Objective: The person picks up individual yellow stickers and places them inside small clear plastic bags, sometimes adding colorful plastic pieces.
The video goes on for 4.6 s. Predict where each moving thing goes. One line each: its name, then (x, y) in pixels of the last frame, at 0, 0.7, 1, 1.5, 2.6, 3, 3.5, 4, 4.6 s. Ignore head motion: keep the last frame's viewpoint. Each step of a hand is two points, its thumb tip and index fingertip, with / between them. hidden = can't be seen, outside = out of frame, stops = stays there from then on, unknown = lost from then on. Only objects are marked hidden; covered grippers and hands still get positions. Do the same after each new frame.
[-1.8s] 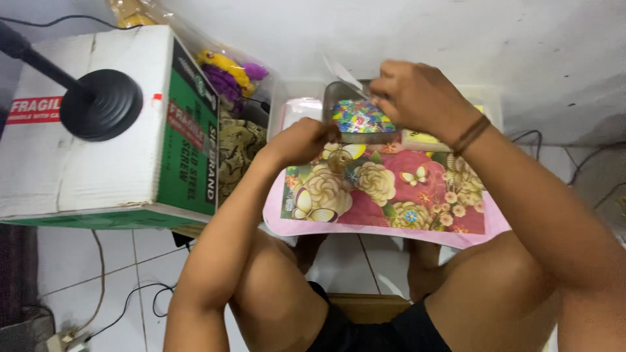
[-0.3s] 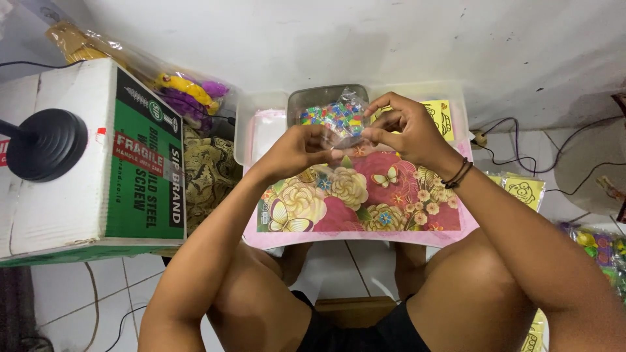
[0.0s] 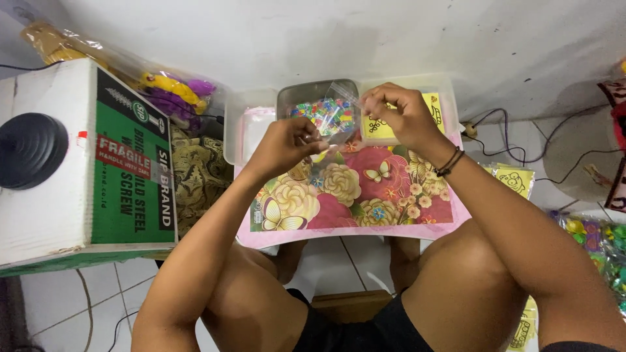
small clear plastic bag: (331, 125) (330, 125) (329, 126) (327, 128) (326, 127) (325, 133) (327, 149) (350, 132) (332, 149)
yellow sticker with flower and vines: (378, 124) (378, 115) (380, 110) (381, 112) (388, 107) (390, 89) (372, 121) (350, 129) (328, 152)
left hand: (322, 149)/(317, 139) (317, 148)/(312, 136) (315, 148)/(311, 139) (312, 151)/(310, 142) (311, 152)/(309, 142) (318, 155)/(312, 149) (321, 154)/(324, 151) (333, 149)/(335, 146) (334, 142)/(333, 140)
right hand: (364, 105)/(367, 117) (379, 125)/(386, 117) (388, 121)/(394, 103) (399, 116)/(393, 115) (408, 103)/(402, 102) (415, 69)/(413, 64) (387, 88)/(383, 83) (376, 89)/(378, 77) (359, 130)/(354, 124)

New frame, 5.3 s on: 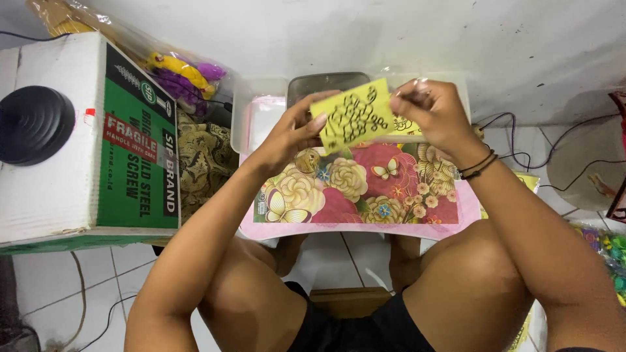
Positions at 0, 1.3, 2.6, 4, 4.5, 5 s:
small clear plastic bag: (362, 112) (318, 83) (337, 95) (347, 96) (352, 97) (335, 86)
yellow sticker with flower and vines: (353, 115) (304, 88) (322, 97) (331, 100) (340, 100) (320, 90)
thin small stick: hidden hidden (315, 143) (379, 92) hidden hidden
left hand: (326, 116)/(336, 93) (282, 100)/(289, 85) (299, 103)/(305, 89) (303, 107)/(313, 97) (312, 108)/(321, 97) (296, 102)/(306, 89)
right hand: (391, 101)/(390, 101) (357, 131)/(351, 123) (322, 155)/(313, 151) (395, 79)/(400, 72) (371, 104)/(376, 90) (413, 62)/(390, 66)

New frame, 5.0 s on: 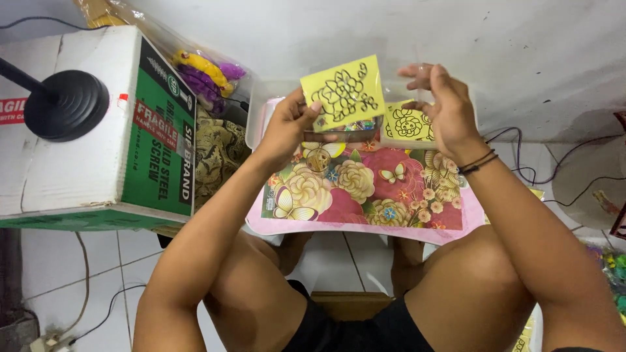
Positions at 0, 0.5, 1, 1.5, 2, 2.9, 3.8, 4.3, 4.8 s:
small clear plastic bag: (357, 90) (347, 89) (347, 88) (348, 93) (350, 95) (372, 113) (370, 126) (372, 125) (357, 91)
yellow sticker with flower and vines: (342, 93) (333, 92) (332, 92) (333, 94) (335, 96) (360, 114) (363, 127) (363, 126) (348, 95)
strip of colorful plastic pieces: hidden hidden hidden (408, 87) (423, 94) (393, 108) (362, 118) (355, 115) (339, 92)
left hand: (318, 103)/(328, 91) (306, 100)/(311, 81) (307, 99)/(315, 82) (306, 100)/(313, 81) (309, 100)/(318, 86) (334, 116)/(345, 100) (344, 120)/(351, 120) (343, 121)/(348, 125) (329, 102)/(335, 98)
right hand: (435, 72)/(412, 74) (364, 140)/(359, 127) (364, 136)/(368, 131) (411, 87)/(413, 71) (432, 95)/(426, 82) (400, 104)/(412, 82) (384, 117)/(383, 113) (383, 112)/(388, 116) (390, 112)/(400, 67)

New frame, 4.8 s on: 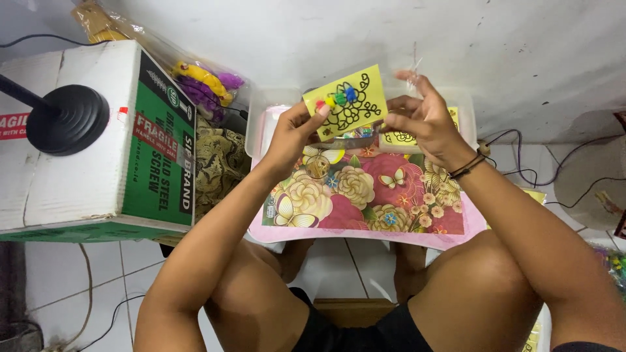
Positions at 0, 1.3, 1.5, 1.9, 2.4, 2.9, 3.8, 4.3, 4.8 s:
small clear plastic bag: (354, 98) (360, 124) (359, 132) (365, 149) (361, 148) (361, 148) (360, 154) (380, 146) (566, 172)
yellow sticker with flower and vines: (345, 102) (362, 132) (359, 132) (365, 150) (361, 148) (361, 148) (360, 154) (380, 146) (566, 172)
strip of colorful plastic pieces: (336, 99) (360, 136) (357, 135) (364, 162) (359, 162) (358, 160) (355, 164) (378, 160) (551, 186)
left hand: (327, 109)/(333, 105) (339, 127)/(340, 110) (334, 122)/(337, 114) (341, 122)/(335, 126) (334, 130)/(334, 114) (340, 129)/(339, 118) (344, 133)/(345, 125) (353, 125)/(351, 115) (361, 137)/(364, 117)
right hand: (388, 117)/(396, 73) (384, 122)/(386, 88) (382, 124)/(382, 117) (384, 121)/(384, 125) (385, 128)/(380, 104) (387, 130)/(384, 128) (385, 138)/(383, 125) (400, 135)/(395, 101) (613, 165)/(625, 151)

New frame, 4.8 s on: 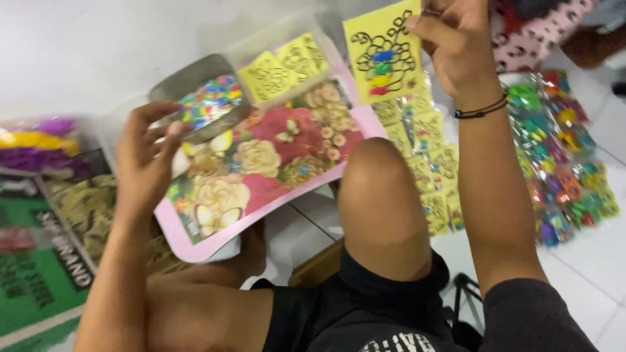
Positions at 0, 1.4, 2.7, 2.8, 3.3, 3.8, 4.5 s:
small clear plastic bag: (384, 53) (412, 85) hidden hidden (323, 108) (323, 108) hidden
yellow sticker with flower and vines: (384, 53) (412, 85) hidden hidden (323, 108) (323, 108) hidden
strip of colorful plastic pieces: (381, 73) (413, 91) hidden hidden (323, 115) (323, 115) hidden
small clear plastic bag: hidden hidden hidden hidden (150, 138) (156, 136) (101, 132)
left hand: (181, 130)/(170, 108) (193, 130)/(184, 113) (180, 184)/(184, 182) (184, 199)/(181, 196) (181, 203)/(172, 198) (181, 201)/(172, 203) (144, 151)/(150, 158)
right hand: (413, 25)/(413, 5) (430, 74)/(434, 64) (200, 136)/(189, 128) (175, 134)/(169, 132) (169, 155)/(159, 149) (172, 147)/(163, 148) (115, 108)/(113, 108)

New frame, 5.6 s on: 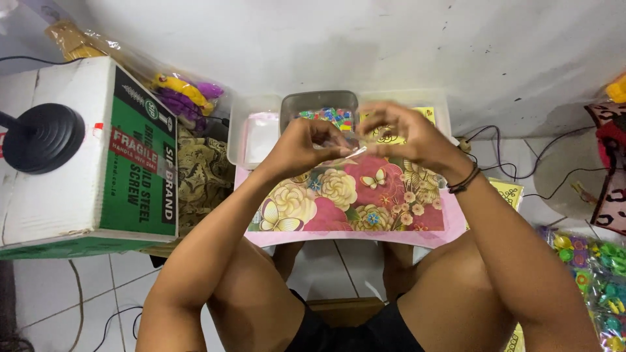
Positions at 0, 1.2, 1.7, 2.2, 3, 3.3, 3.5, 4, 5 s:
small clear plastic bag: (342, 154) (340, 118) (345, 125) (343, 125) (347, 143) (347, 146) (347, 147) (345, 155) (355, 142)
yellow sticker with smiling flower: hidden (379, 123) (379, 124) (377, 121) (404, 114) (410, 112) (402, 121) (390, 130) (359, 140)
left hand: (348, 157)/(346, 149) (335, 134)/(328, 129) (333, 140)/(330, 135) (333, 140)/(330, 135) (337, 161)/(335, 159) (337, 162)/(334, 160) (338, 163)/(336, 161) (343, 161)/(339, 163) (349, 153)/(348, 154)
right hand: (364, 153)/(358, 116) (395, 129)/(392, 128) (380, 137)/(382, 142) (382, 137)/(380, 129) (418, 109)/(415, 94) (429, 108)/(435, 72) (417, 114)/(420, 80) (405, 122)/(406, 86) (379, 125)/(375, 112)

